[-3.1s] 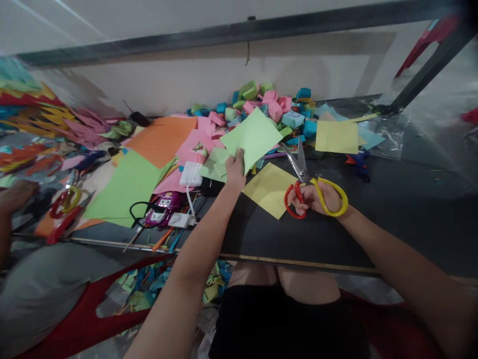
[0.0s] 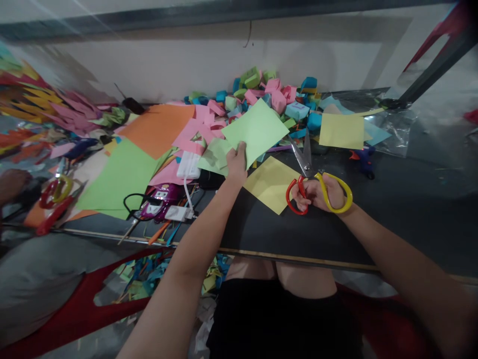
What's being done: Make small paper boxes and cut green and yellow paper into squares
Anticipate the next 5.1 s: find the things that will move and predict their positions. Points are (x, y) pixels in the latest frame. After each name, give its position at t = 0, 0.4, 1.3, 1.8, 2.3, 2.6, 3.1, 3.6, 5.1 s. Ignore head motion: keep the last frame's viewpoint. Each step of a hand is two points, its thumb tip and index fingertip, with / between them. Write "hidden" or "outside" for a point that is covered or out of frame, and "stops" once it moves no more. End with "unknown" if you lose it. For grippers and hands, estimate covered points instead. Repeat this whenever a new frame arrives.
right hand: (320, 173)/(296, 195) (321, 173)/(297, 195) (320, 174)/(296, 195) (319, 172)/(294, 193) (322, 170)/(293, 194) (326, 168)/(298, 191) (348, 164)/(291, 193) stops

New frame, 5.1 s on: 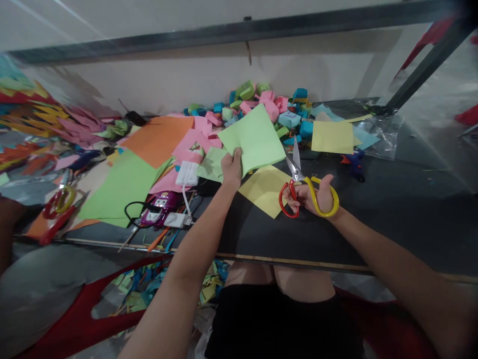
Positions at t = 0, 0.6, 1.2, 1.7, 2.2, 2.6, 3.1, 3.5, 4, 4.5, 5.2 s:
scissors with red and yellow handles: (300, 182) (302, 179) (305, 178) (306, 176) (309, 174) (314, 170) (340, 164) (349, 163) (339, 164) (341, 164) (332, 160)
light green paper square: (252, 140) (256, 141) (269, 147) (270, 147) (257, 146) (258, 142) (276, 179) (277, 154) (275, 147) (276, 146) (274, 149)
left hand: (240, 144)/(238, 154) (242, 145)/(242, 153) (256, 147)/(244, 166) (256, 151)/(246, 168) (246, 147)/(238, 165) (246, 146)/(242, 160) (267, 174)/(261, 180) (259, 160)/(253, 174) (262, 161)/(257, 166) (261, 152)/(249, 165) (257, 150)/(244, 164)
right hand: (336, 171)/(282, 203) (330, 171)/(283, 198) (325, 168)/(280, 192) (332, 169)/(282, 192) (337, 167)/(287, 188) (340, 160)/(292, 180) (303, 174)/(312, 161) (311, 165)/(323, 160) (305, 164)/(308, 163) (307, 165)/(309, 161) (306, 166)/(309, 174)

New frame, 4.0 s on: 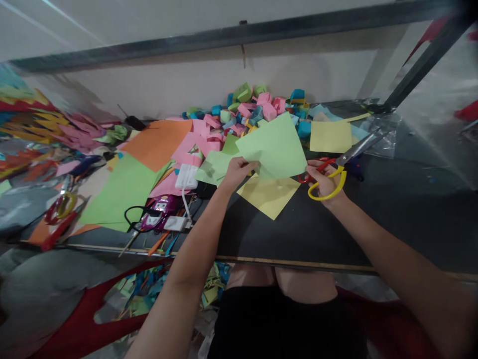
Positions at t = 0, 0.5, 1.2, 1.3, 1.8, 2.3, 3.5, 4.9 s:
scissors with red and yellow handles: (338, 165) (339, 164) (330, 160) (329, 164) (330, 163) (330, 162) (299, 181) (302, 179)
light green paper square: (273, 149) (274, 147) (272, 151) (273, 154) (275, 152) (271, 154) (247, 135) (246, 135)
left hand: (260, 163)/(256, 168) (259, 154)/(248, 167) (255, 152)/(243, 167) (255, 152)/(244, 166) (254, 152)/(250, 162) (262, 161)/(252, 166) (244, 144)/(240, 158) (241, 145)/(240, 158)
right hand: (304, 165)/(307, 163) (305, 166)/(307, 161) (304, 167)/(308, 175) (302, 169)/(306, 175) (298, 173)/(304, 173) (303, 164)/(309, 173) (314, 176)/(285, 199) (313, 173)/(291, 197)

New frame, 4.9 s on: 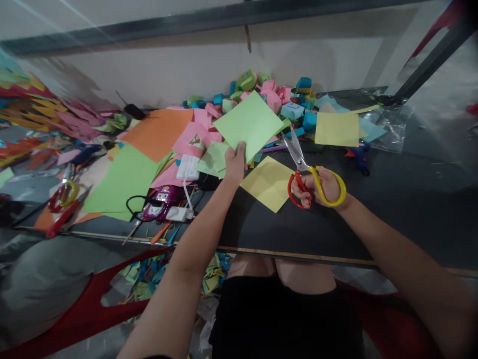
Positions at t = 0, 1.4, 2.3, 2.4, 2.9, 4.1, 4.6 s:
light green paper square: (249, 125) (258, 127) (260, 129) (261, 129) (261, 127) (240, 118) (240, 119)
left hand: (244, 135)/(243, 149) (252, 139)/(245, 152) (255, 140)/(248, 154) (255, 140)/(249, 153) (254, 137)/(246, 154) (232, 136)/(227, 151) (238, 137)/(233, 152)
right hand: (318, 165)/(294, 190) (330, 158)/(291, 185) (337, 158)/(288, 187) (336, 158)/(289, 185) (343, 161)/(295, 184) unknown

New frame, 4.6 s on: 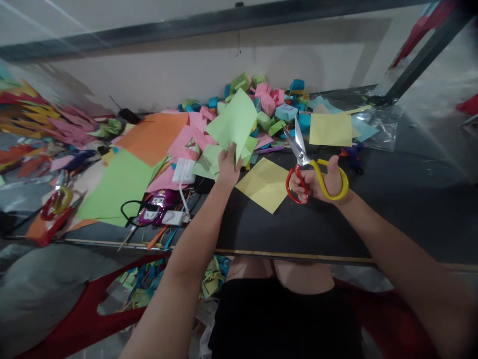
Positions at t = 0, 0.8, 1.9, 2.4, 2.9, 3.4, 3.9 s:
scissors with red and yellow handles: (308, 167) (301, 174) (306, 167) (302, 172) (302, 172) (303, 171) (308, 164)
light green paper square: (235, 122) (246, 126) (243, 125) (244, 126) (245, 126) (246, 126) (258, 130)
left hand: (233, 140)/(228, 155) (242, 139)/(238, 153) (239, 136)/(237, 153) (239, 136)/(237, 151) (239, 138)/(237, 152) (240, 138)/(237, 153) (251, 142)/(246, 154)
right hand: (340, 150)/(299, 185) (327, 159)/(294, 197) (340, 153)/(304, 186) (330, 154)/(296, 193) (329, 153)/(292, 194) (330, 152)/(295, 192) (335, 148)/(302, 183)

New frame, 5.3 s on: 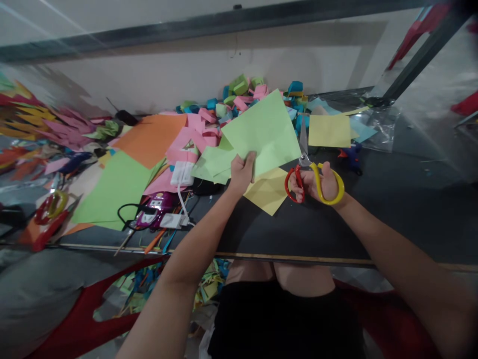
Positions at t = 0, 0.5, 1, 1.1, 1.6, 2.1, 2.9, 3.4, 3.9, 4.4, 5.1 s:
scissors with red and yellow handles: (308, 168) (315, 166) (347, 149) (348, 156) (347, 156) (323, 181) (342, 197) stops
light green paper square: (262, 133) (262, 135) (256, 133) (258, 130) (266, 140) (271, 145) (265, 148) (274, 157) (319, 138) (312, 149) (333, 158)
light green paper square: hidden hidden hidden (272, 147) (274, 162) (275, 176) (260, 163) (251, 156) (246, 170) (266, 177) (278, 184)
left hand: (257, 147)/(245, 163) (255, 146)/(244, 162) (252, 143)/(243, 158) (256, 146)/(243, 162) (259, 153)/(242, 165) (260, 154)/(253, 163) (252, 148)/(239, 165) (255, 153)/(242, 161) (249, 164)/(248, 162) (252, 171)/(250, 165) (264, 181)/(264, 170)
right hand: (327, 158)/(295, 186) (331, 152)/(295, 185) (368, 131)/(319, 166) (350, 140)/(308, 174) (340, 158)/(307, 177) (317, 188)/(330, 184) (273, 149)/(279, 152) (288, 159)/(301, 174) (326, 148)/(323, 161) (328, 157)/(328, 169) (352, 163)/(359, 177)

